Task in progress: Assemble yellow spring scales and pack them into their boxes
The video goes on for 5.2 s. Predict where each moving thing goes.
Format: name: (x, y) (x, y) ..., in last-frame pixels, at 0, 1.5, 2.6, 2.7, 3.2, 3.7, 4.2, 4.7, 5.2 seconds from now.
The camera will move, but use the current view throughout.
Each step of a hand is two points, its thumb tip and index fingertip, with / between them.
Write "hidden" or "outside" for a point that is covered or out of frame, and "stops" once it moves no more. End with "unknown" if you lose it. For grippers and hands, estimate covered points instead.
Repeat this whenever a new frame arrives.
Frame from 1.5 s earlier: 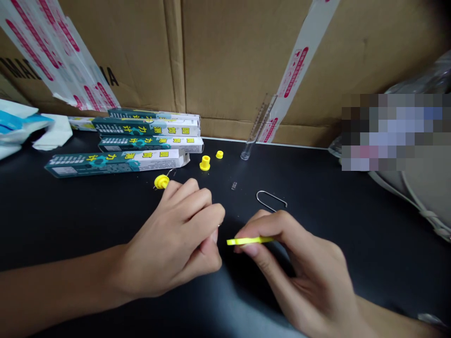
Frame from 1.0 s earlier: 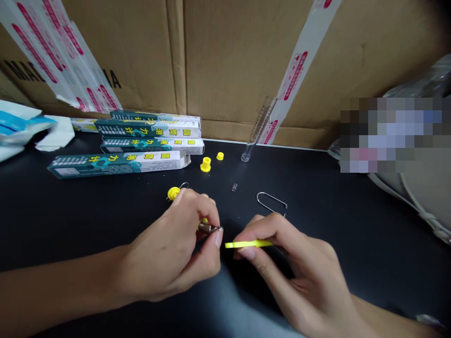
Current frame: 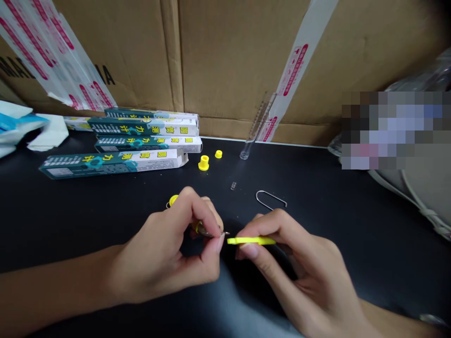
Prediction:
yellow rod with metal spring and hook: (197, 226) (182, 200) (169, 204) (169, 203) (171, 202) (165, 196) (173, 195) (169, 191) (170, 189)
flat yellow plastic piece: (251, 241) (252, 242) (249, 219) (248, 217) (251, 234) (256, 222) (240, 238) (241, 239) (242, 247)
left hand: (214, 237)/(211, 235) (212, 240)/(209, 262) (226, 222)/(223, 231) (226, 222)/(219, 233) (217, 221)/(213, 239) (211, 222)/(209, 242) (210, 229)/(209, 254) (207, 232)/(205, 253) (207, 238)/(203, 262)
right hand: (245, 242)/(238, 247) (237, 254)/(232, 254) (241, 222)/(236, 222) (239, 224)/(234, 224) (239, 234)/(236, 241) (257, 226)/(243, 222) (250, 242)/(252, 256) (253, 242)/(252, 255) (257, 247)/(252, 263)

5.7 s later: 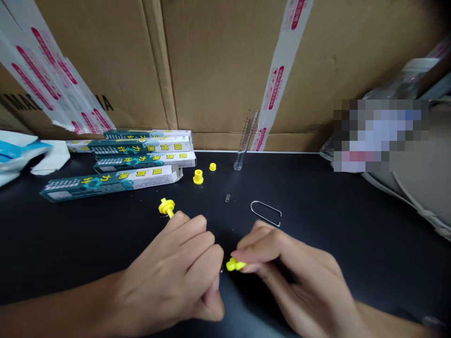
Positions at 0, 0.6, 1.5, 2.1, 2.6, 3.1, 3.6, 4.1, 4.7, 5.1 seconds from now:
flat yellow plastic piece: (236, 266) (231, 265) (227, 322) (230, 246) (233, 239) (233, 241) (238, 235) (241, 234) (239, 235) (231, 244)
left hand: (201, 259)/(198, 285) (202, 257)/(199, 283) (203, 238)/(201, 261) (205, 234)/(201, 254) (204, 236)/(204, 256) (202, 240)/(202, 257) (203, 241)/(206, 258) (206, 243)/(206, 260) (206, 244)/(207, 262) (203, 242)/(202, 260)
right hand: (248, 260)/(241, 280) (251, 266)/(249, 295) (242, 306)/(234, 331) (240, 253)/(233, 253) (240, 242)/(229, 246) (250, 227)/(232, 243) (247, 230)/(225, 245) (253, 224)/(229, 243) (246, 227)/(228, 246) (241, 231)/(228, 243)

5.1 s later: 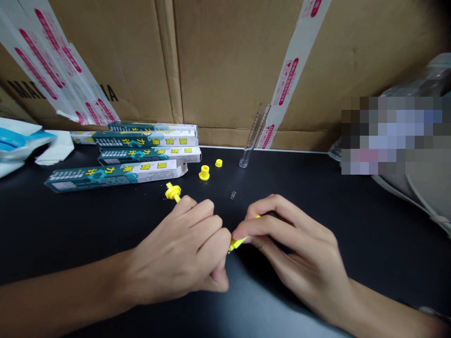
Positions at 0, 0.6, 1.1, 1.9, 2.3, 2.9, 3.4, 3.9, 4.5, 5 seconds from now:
yellow rod with metal spring and hook: (175, 194) (173, 193) (172, 197) (174, 208) (184, 205) (204, 233) (209, 225) (176, 263) (220, 227) (201, 247)
flat yellow plastic piece: (238, 242) (244, 237) (254, 229) (268, 283) (264, 266) (271, 230) (268, 213) (255, 221) (261, 224) (266, 228)
left hand: (209, 238)/(208, 257) (210, 238)/(207, 255) (222, 234)/(224, 246) (221, 227)/(231, 222) (233, 241)/(236, 233) (231, 234)/(233, 225) (239, 222)/(234, 223) (236, 215)/(230, 214) (239, 228)/(235, 217) (217, 206)/(243, 196)
right hand: (249, 229)/(236, 240) (256, 232)/(242, 239) (259, 234)/(247, 236) (253, 264)/(229, 253) (247, 250)/(233, 247) (246, 227)/(241, 232) (247, 216)/(240, 215) (249, 221)/(235, 215) (238, 225)/(233, 229) (241, 231)/(239, 240)

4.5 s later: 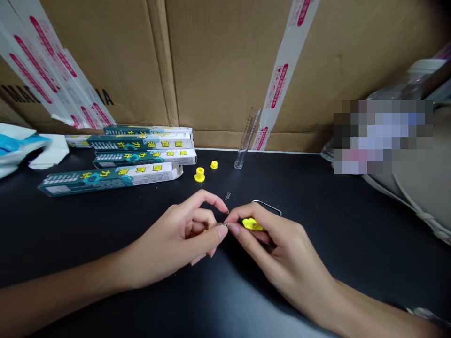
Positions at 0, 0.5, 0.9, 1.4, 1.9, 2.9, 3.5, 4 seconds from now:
yellow rod with metal spring and hook: (214, 228) (194, 248) (194, 249) (195, 250) (195, 250) (195, 251) (207, 240) (206, 233)
flat yellow plastic piece: (253, 224) (257, 228) (259, 232) (262, 237) (262, 239) (262, 240) (262, 232) (262, 232)
left hand: (231, 229)/(228, 218) (210, 207)/(236, 197) (221, 215)/(239, 195) (227, 216)/(241, 201) (226, 215)/(240, 200) (225, 212)/(240, 208) (237, 246)/(231, 227) (233, 232)/(228, 230)
right hand: (230, 225)/(226, 229) (234, 231)/(231, 240) (235, 233)/(233, 243) (236, 237)/(232, 247) (236, 238)/(233, 247) (236, 239)/(233, 248) (235, 230)/(235, 241) (235, 228)/(233, 240)

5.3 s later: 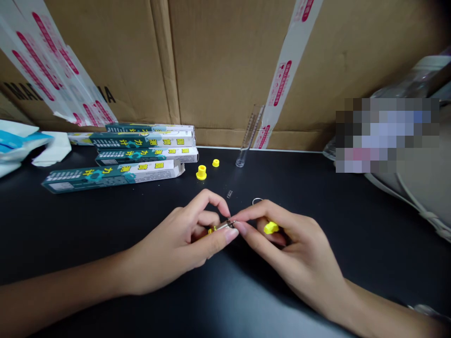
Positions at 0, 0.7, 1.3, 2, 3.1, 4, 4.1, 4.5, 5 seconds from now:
yellow rod with metal spring and hook: (214, 229) (207, 242) (228, 217) (173, 215) (170, 207) (170, 209) (170, 209) (169, 211) (169, 207)
flat yellow plastic piece: (271, 227) (280, 224) (275, 223) (270, 227) (253, 243) (255, 241) (255, 243) (253, 253) (261, 234)
left hand: (238, 227)/(230, 225) (225, 203)/(239, 231) (226, 212)/(242, 235) (220, 238)/(223, 256) (221, 245)/(221, 264) (219, 243)/(216, 265) (218, 244)/(214, 266) (219, 244)/(215, 270) (210, 253)/(211, 276)
right hand: (237, 225)/(231, 229) (251, 219)/(243, 219) (252, 216)/(244, 213) (248, 223)/(238, 220) (243, 250)/(235, 256) (238, 247)/(234, 260) (239, 250)/(233, 261) (242, 259)/(232, 265) (254, 238)/(234, 222)

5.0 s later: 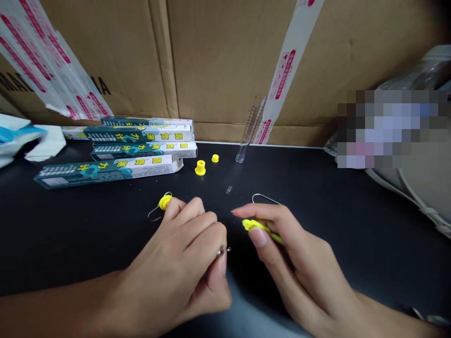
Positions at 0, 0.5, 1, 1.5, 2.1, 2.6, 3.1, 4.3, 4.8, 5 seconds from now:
yellow rod with metal spring and hook: (166, 202) (162, 200) (161, 201) (164, 204) (167, 203) (164, 204) (161, 195) stops
flat yellow plastic piece: (261, 229) (243, 246) (247, 251) (238, 255) (237, 255) (237, 259) hidden (238, 245) (246, 233) (249, 237)
left hand: (208, 249)/(209, 272) (205, 247)/(205, 267) (209, 249)/(208, 270) (214, 252)/(211, 273) (212, 256)/(213, 275) (210, 256)/(211, 277) (204, 227)/(200, 245) (207, 241)/(206, 260) (206, 242)/(205, 259) (210, 243)/(206, 263)
right hand: (254, 234)/(233, 218) (243, 249)/(232, 256) (245, 255)/(233, 263) (249, 256)/(234, 263) (257, 255)/(230, 254) (256, 257)/(232, 257) unknown

